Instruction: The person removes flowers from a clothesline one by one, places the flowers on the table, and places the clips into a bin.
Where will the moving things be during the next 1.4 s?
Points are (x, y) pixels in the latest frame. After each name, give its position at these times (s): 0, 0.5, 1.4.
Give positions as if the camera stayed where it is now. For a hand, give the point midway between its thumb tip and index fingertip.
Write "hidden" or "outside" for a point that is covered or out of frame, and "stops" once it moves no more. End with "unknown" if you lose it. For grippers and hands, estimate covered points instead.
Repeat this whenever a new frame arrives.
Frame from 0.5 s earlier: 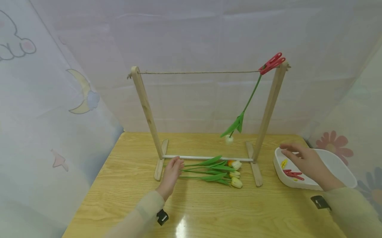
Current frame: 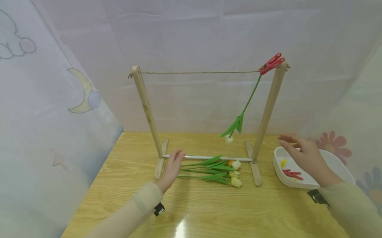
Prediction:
left hand: (186, 152) (189, 141) (208, 129)
right hand: (286, 140) (282, 133) (281, 111)

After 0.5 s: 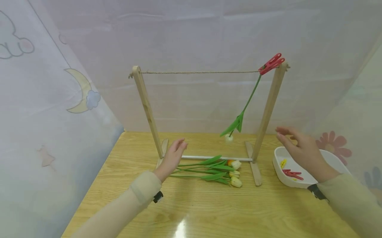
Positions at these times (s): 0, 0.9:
left hand: (190, 140) (208, 129)
right hand: (282, 132) (281, 111)

